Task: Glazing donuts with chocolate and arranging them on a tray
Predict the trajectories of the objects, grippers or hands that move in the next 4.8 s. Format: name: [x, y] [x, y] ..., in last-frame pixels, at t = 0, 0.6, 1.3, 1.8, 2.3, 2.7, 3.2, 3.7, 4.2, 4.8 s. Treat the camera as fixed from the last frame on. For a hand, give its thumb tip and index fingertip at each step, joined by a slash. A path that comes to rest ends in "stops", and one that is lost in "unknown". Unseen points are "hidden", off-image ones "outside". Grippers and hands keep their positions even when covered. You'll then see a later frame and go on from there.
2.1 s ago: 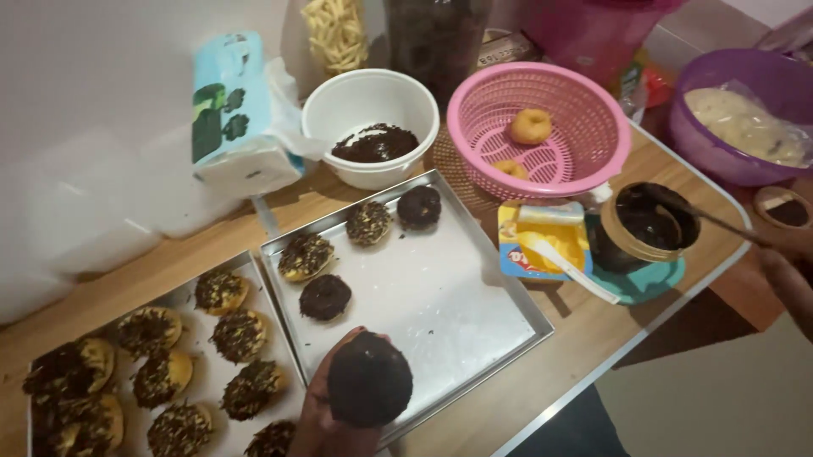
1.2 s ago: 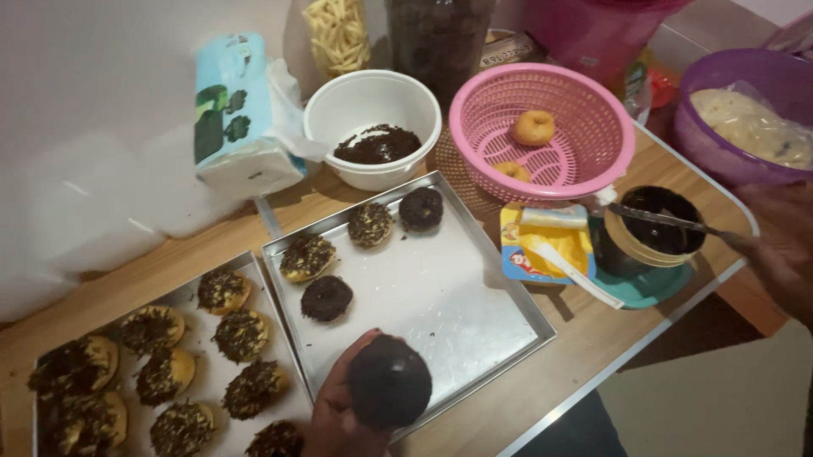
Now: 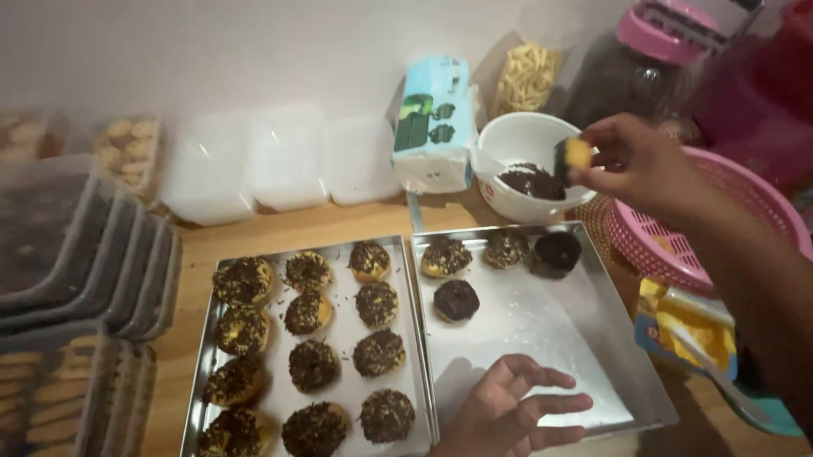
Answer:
chocolate-glazed donut: [572, 160] [532, 184] [536, 176] [505, 179] [509, 177] [536, 144] [548, 149] [540, 185] [540, 175] [507, 178]
left hand: [529, 406]/[534, 378] [517, 394]/[519, 374] unknown
right hand: [576, 184]/[583, 147] [533, 191]/[525, 173] [530, 176]/[527, 164] [504, 180]/[490, 168] [504, 175]/[492, 172] [549, 133]/[534, 134] [561, 132]/[544, 134] [539, 194]/[537, 167] [542, 169]/[541, 143] [514, 190]/[505, 170]

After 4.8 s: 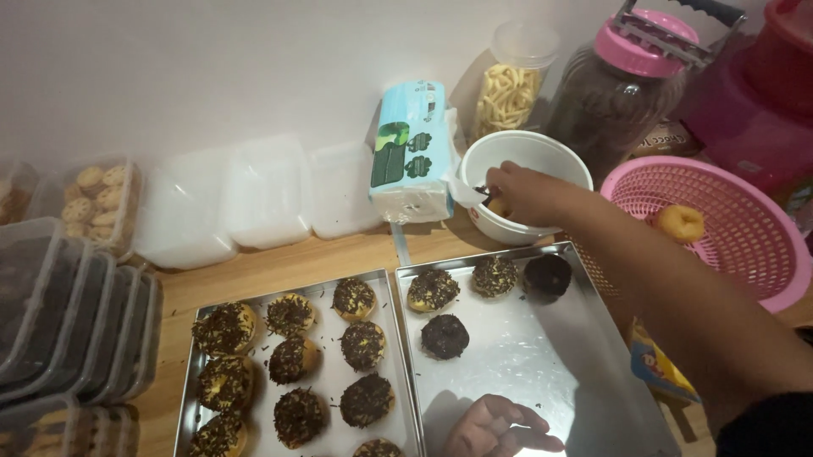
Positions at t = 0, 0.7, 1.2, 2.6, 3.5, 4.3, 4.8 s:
chocolate-glazed donut: [498, 204] [488, 190] [542, 147] [555, 307] [527, 343] [523, 336] [513, 333]
left hand: [484, 439]/[514, 421] [472, 441]/[514, 421] [482, 439]/[516, 423] outside outside outside outside
right hand: [506, 216]/[495, 196] [489, 206]/[488, 184] [566, 145]/[549, 134] [588, 327]/[553, 283] [547, 369]/[556, 317] [535, 363]/[549, 308] [529, 358]/[539, 305]

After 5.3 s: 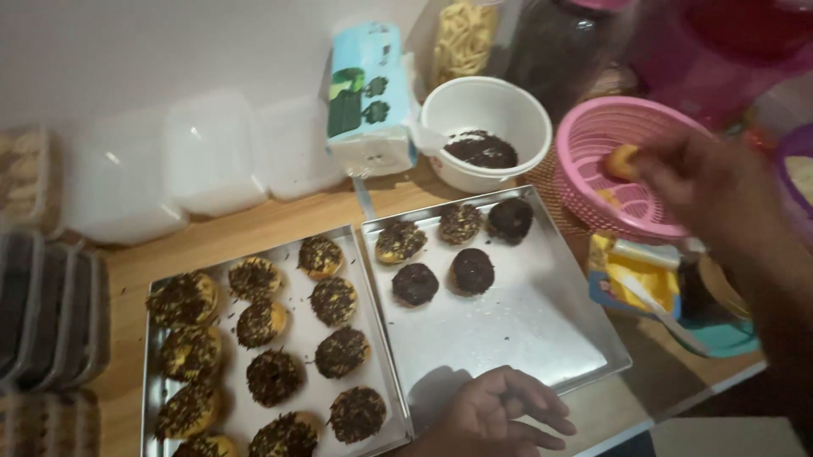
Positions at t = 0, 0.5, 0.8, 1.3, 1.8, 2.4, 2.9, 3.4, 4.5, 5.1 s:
golden ring donut: [607, 198] [611, 167] [613, 150] [683, 286] [533, 339] [509, 344] [484, 336] [459, 340] [467, 338] [711, 309]
metal spreading knife: hidden hidden hidden [780, 270] [780, 270] [780, 270] [780, 270] outside outside outside
left hand: [534, 444]/[536, 411] [503, 427]/[511, 392] [505, 426]/[510, 391] [514, 400]/[501, 371] [524, 380]/[496, 332] [467, 342]/[504, 324] [448, 344]/[467, 318] [434, 350]/[446, 322] [452, 325]/[477, 313] [734, 340]/[667, 278]
right hand: [636, 167]/[632, 153] [580, 189]/[581, 187] [605, 157]/[601, 154] [709, 255]/[622, 256] [555, 333]/[544, 318] [531, 416]/[561, 354] outside outside outside outside

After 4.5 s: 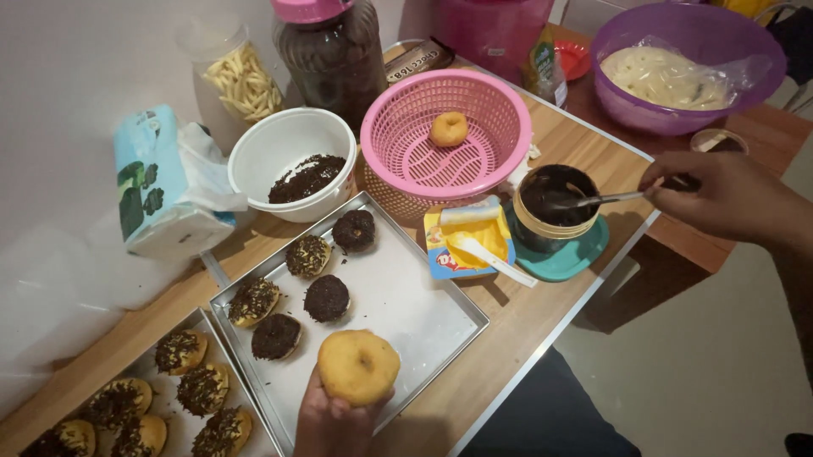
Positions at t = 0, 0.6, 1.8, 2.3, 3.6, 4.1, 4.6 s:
golden ring donut: [357, 366] [495, 266] [360, 396] [306, 415] [324, 405] [310, 398] [288, 406]
metal spreading knife: [616, 197] [625, 186] [354, 382] [270, 439] [399, 340] [373, 360] [311, 426]
left hand: [338, 360]/[361, 336] [510, 291]/[474, 245] [356, 456]/[346, 366] outside/[315, 388] outside/[327, 376] [312, 446]/[300, 384] [320, 434]/[272, 402]
right hand: [653, 191]/[646, 197] [660, 188]/[676, 209] [481, 339]/[475, 297] [434, 359]/[406, 339] [497, 300]/[462, 295] [484, 341]/[446, 325] [451, 412]/[404, 381]

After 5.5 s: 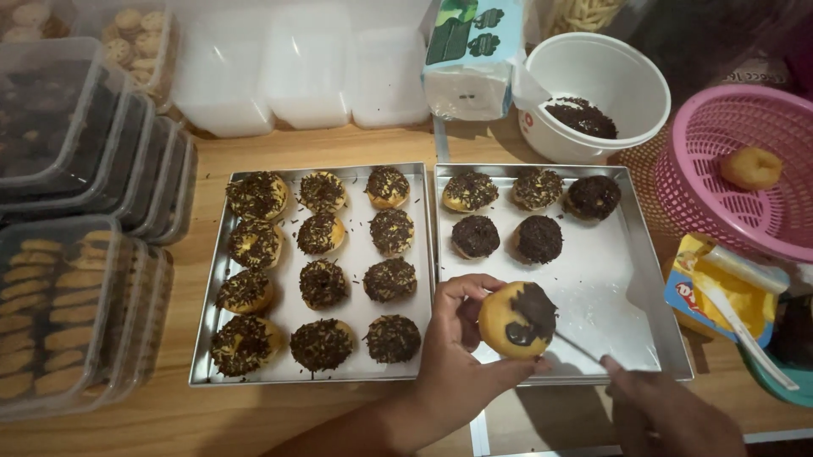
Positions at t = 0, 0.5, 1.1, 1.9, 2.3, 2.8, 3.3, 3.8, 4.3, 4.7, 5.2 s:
golden ring donut: [517, 320] [524, 325] [531, 332] [542, 345] [547, 348] [536, 335] [539, 336] [541, 338] [541, 345] [538, 346] [535, 337]
metal spreading knife: [577, 348] [566, 346] [594, 339] [618, 361] [607, 336] [610, 373] [606, 333] [607, 363] [615, 373] [617, 382] [609, 383]
left hand: [544, 365]/[486, 301] [546, 372]/[497, 305] [547, 370]/[510, 308] [547, 401]/[520, 313] [544, 403]/[529, 310] [552, 384]/[511, 308] [551, 379]/[519, 313] [551, 385]/[520, 314] [545, 402]/[519, 311] [532, 395]/[517, 316] [513, 365]/[515, 312]
right hand: [617, 393]/[602, 391] [632, 408]/[612, 362] [660, 392]/[659, 372] [685, 411]/[664, 361] [671, 399]/[663, 349] [671, 419]/[649, 393] [669, 394]/[657, 363] [673, 418]/[659, 369] [677, 399]/[669, 400] [665, 393]/[671, 402] [656, 400]/[643, 386]

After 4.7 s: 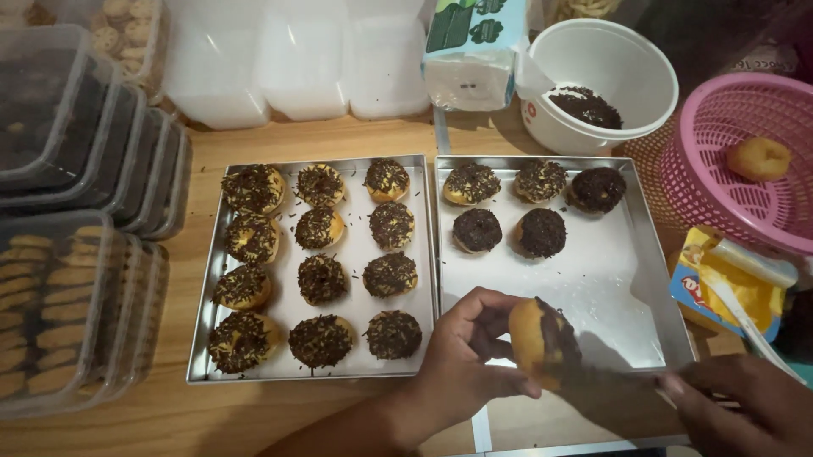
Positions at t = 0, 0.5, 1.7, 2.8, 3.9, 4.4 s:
golden ring donut: [544, 343] [540, 334] [539, 336] [543, 332] [528, 319] [544, 338]
metal spreading knife: [622, 378] [614, 379] [617, 346] [637, 337] [600, 338] [608, 320]
left hand: [538, 393]/[522, 312] [519, 363]/[519, 308] [496, 323]/[541, 333] [508, 326]/[540, 306] [550, 367]/[496, 300] [549, 368]/[517, 329]
right hand: [671, 390]/[677, 398] [662, 396]/[648, 383] [700, 371]/[675, 344] [707, 392]/[683, 352] [637, 410]/[635, 363] [654, 367]/[650, 360]

